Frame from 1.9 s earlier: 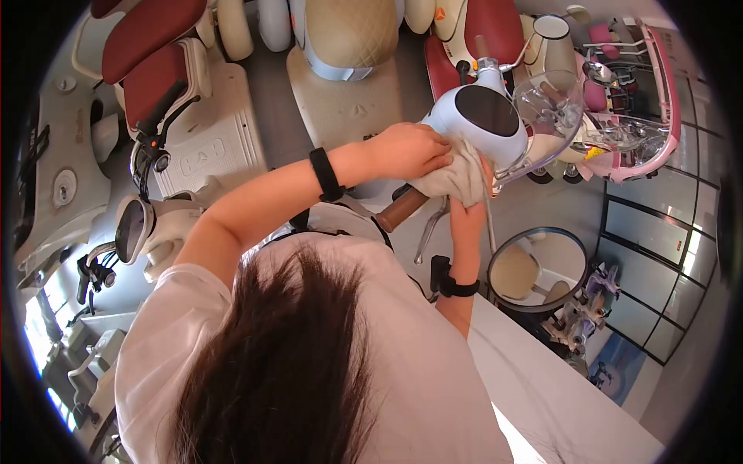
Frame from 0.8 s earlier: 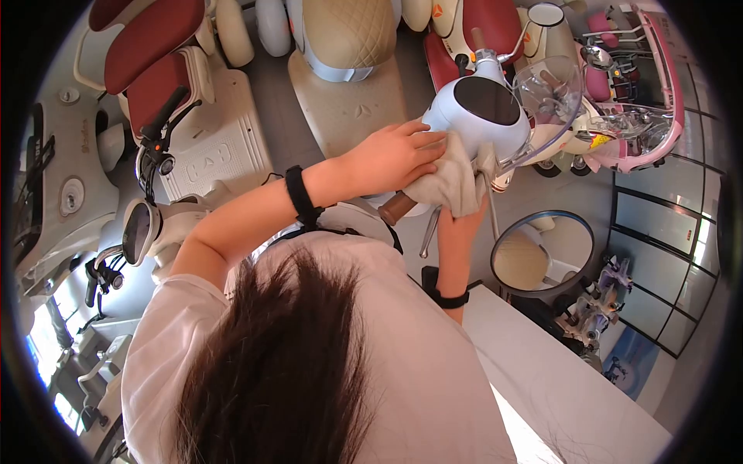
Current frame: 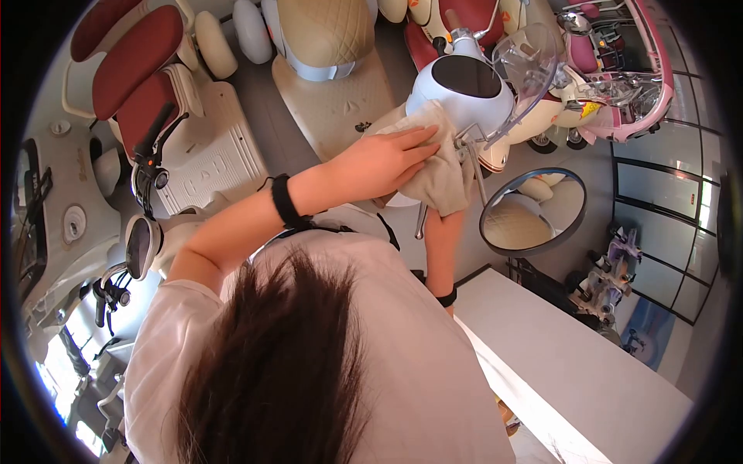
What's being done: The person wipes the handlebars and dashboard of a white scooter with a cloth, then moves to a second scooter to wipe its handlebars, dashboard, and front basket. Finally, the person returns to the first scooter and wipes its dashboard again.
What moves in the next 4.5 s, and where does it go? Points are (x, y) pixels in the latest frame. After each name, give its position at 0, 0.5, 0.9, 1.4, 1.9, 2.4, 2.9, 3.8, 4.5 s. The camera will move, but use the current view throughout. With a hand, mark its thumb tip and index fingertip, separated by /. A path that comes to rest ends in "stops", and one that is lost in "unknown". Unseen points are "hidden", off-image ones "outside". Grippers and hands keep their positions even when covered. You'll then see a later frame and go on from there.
beige cleaning cloth: (441, 166) (442, 154) (415, 193) (432, 175) (440, 196) (426, 202) (416, 196) (139, 251) (124, 254)
left hand: (418, 167)/(436, 144) (430, 153)/(431, 118) (404, 183)/(390, 173) (417, 182)/(397, 162) (390, 193)/(407, 158) (394, 198)/(406, 164) (395, 188)/(380, 185) (124, 269)/(115, 268) (131, 283)/(126, 282)
right hand: (430, 192)/(451, 165) (427, 176)/(440, 162) (406, 219)/(425, 200) (421, 180)/(427, 164) (439, 223)/(464, 199) (426, 220)/(432, 196) (420, 226)/(424, 199) (185, 238)/(168, 231) (149, 245)/(130, 246)

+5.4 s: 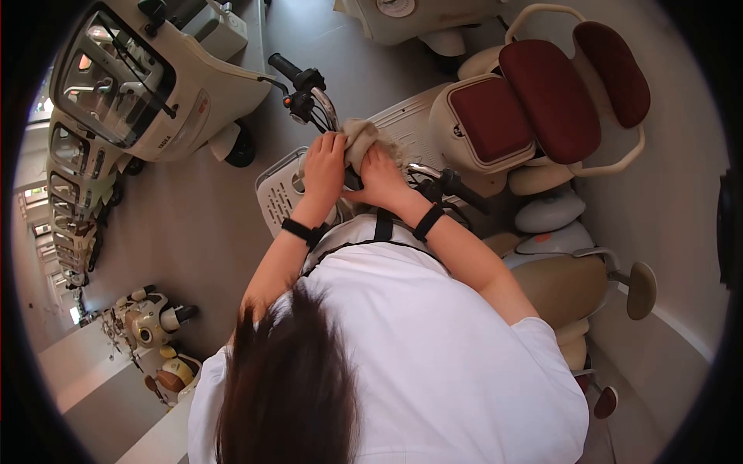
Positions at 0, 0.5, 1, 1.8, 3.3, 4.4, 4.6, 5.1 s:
beige cleaning cloth: (363, 139) (336, 145) (381, 181) (350, 139) (366, 148) (362, 148) (366, 164) (427, 165)
left hand: (340, 157)/(343, 140) (306, 154)/(304, 142) (365, 185)/(376, 167) (318, 141)/(315, 133) (328, 151)/(333, 140) (349, 167)/(353, 155) (340, 186)/(346, 174) (394, 175)/(406, 160)
right hand: (344, 196)/(359, 152) (334, 183)/(327, 152) (408, 179)/(388, 159) (413, 153)/(387, 123) (383, 172)/(382, 147) (378, 159)/(390, 160) (386, 180)/(387, 166) (458, 182)/(450, 165)

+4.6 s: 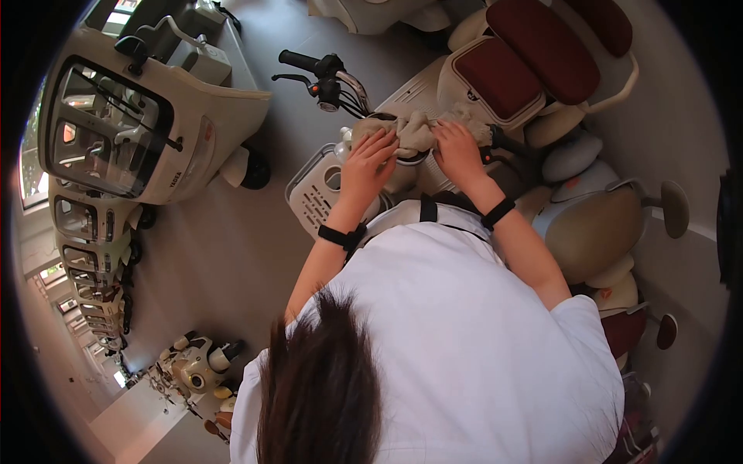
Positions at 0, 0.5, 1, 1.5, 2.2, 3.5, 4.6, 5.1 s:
beige cleaning cloth: (414, 131) (469, 122) (513, 134) (504, 147) (396, 128) (414, 124) (429, 126) (427, 126)
left hand: (394, 159)/(399, 144) (441, 138)/(448, 122) (489, 135)/(502, 121) (472, 155)/(494, 145) (351, 154)/(363, 133) (396, 155)/(409, 124) (397, 149)/(413, 125) (396, 149)/(413, 124)
right hand: (436, 144)/(434, 130) (502, 132)/(490, 117) (529, 164)/(527, 137) (524, 185)/(521, 160) (424, 146)/(408, 130) unknown

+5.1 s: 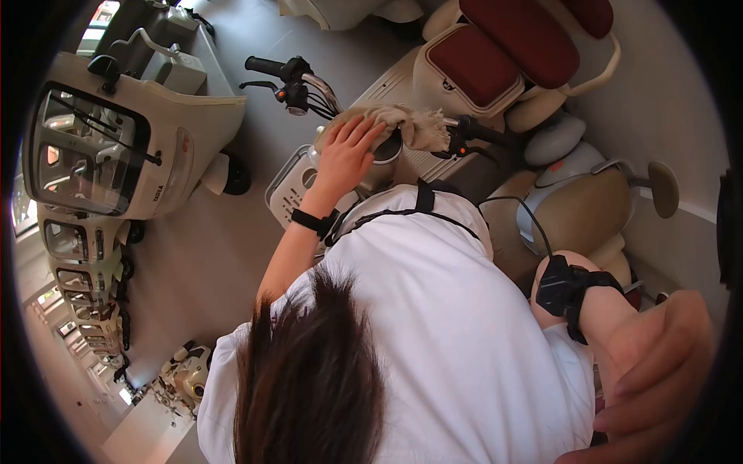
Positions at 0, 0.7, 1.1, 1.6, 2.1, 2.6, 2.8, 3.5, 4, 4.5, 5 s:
beige cleaning cloth: (397, 123) (391, 121) (394, 119) (367, 117) (390, 123) (480, 124) (491, 123) (429, 121) (354, 109) (358, 105) (328, 99)
left hand: (367, 149)/(383, 122) (368, 151)/(381, 122) (368, 151)/(383, 122) (343, 142)/(341, 122) (372, 142)/(375, 122) (451, 155)/(469, 119) (475, 146)/(484, 111) (391, 136)/(410, 122) (356, 136)/(355, 117) (352, 129)/(353, 106) (325, 139)/(327, 126)
right hand: (619, 443)/(613, 446) outside outside (396, 125)/(399, 108) (430, 126)/(425, 127) (504, 153)/(496, 125) (508, 142)/(501, 122) (451, 126)/(438, 109) (363, 100)/(355, 95) (382, 103)/(375, 110) (326, 83)/(324, 87)

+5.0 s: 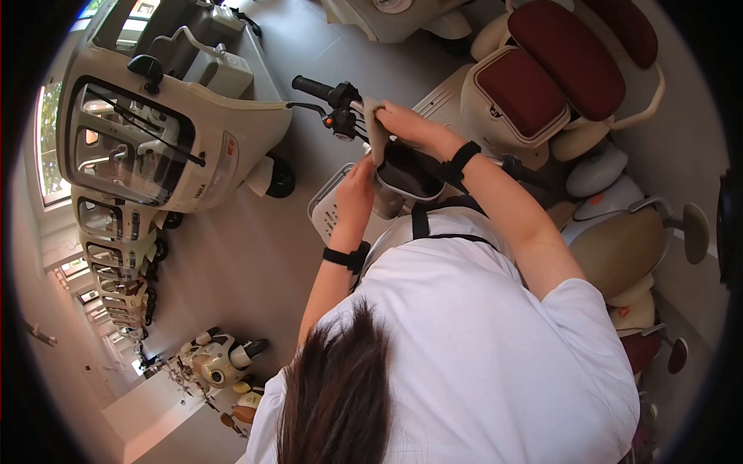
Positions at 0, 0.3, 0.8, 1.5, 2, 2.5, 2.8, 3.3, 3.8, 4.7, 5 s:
beige cleaning cloth: (375, 130) (360, 127) (387, 151) (476, 159) (530, 171) (535, 185) (532, 187) (513, 181) (531, 189) (468, 180) (420, 189)
left hand: (370, 173)/(373, 159) (352, 161)/(352, 153) (369, 181)/(372, 170) (448, 187)/(466, 167) (489, 175)/(511, 158) (509, 191)/(537, 183) (503, 195)/(527, 186) (470, 189)/(497, 175) (490, 194)/(524, 185) (409, 197)/(429, 182) (381, 202)/(395, 184)
right hand: (374, 113)/(372, 114) (354, 113)/(365, 102) (406, 136)/(401, 119) (504, 166)/(492, 151) (549, 194)/(549, 170) (543, 214)/(541, 199) (534, 207)/(533, 197) (526, 211)/(523, 198) (544, 222)/(543, 208) (519, 206)/(509, 184) (462, 187)/(442, 173)

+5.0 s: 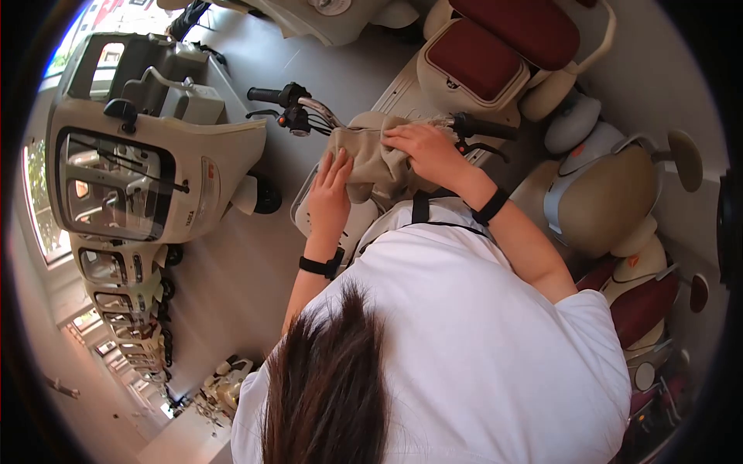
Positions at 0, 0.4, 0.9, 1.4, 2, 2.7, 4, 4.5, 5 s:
beige cleaning cloth: (371, 160) (348, 171) (347, 159) (338, 154) (341, 156) (345, 174) (339, 165) (350, 173) (359, 176)
left hand: (339, 181)/(348, 160) (325, 205)/(331, 184) (326, 181)/(328, 164) (334, 169)/(333, 157) (340, 181)/(340, 165) (373, 200)/(378, 188) (334, 162)/(332, 155) (363, 190)/(361, 177) (355, 191)/(355, 176)
right hand: (412, 149)/(389, 140) (376, 162)/(348, 153) (376, 167)/(352, 142) (358, 173)/(333, 142) (361, 171)/(351, 130) (353, 174)/(324, 170) (347, 170)/(328, 151) (383, 187)/(348, 184) (392, 187)/(357, 183)

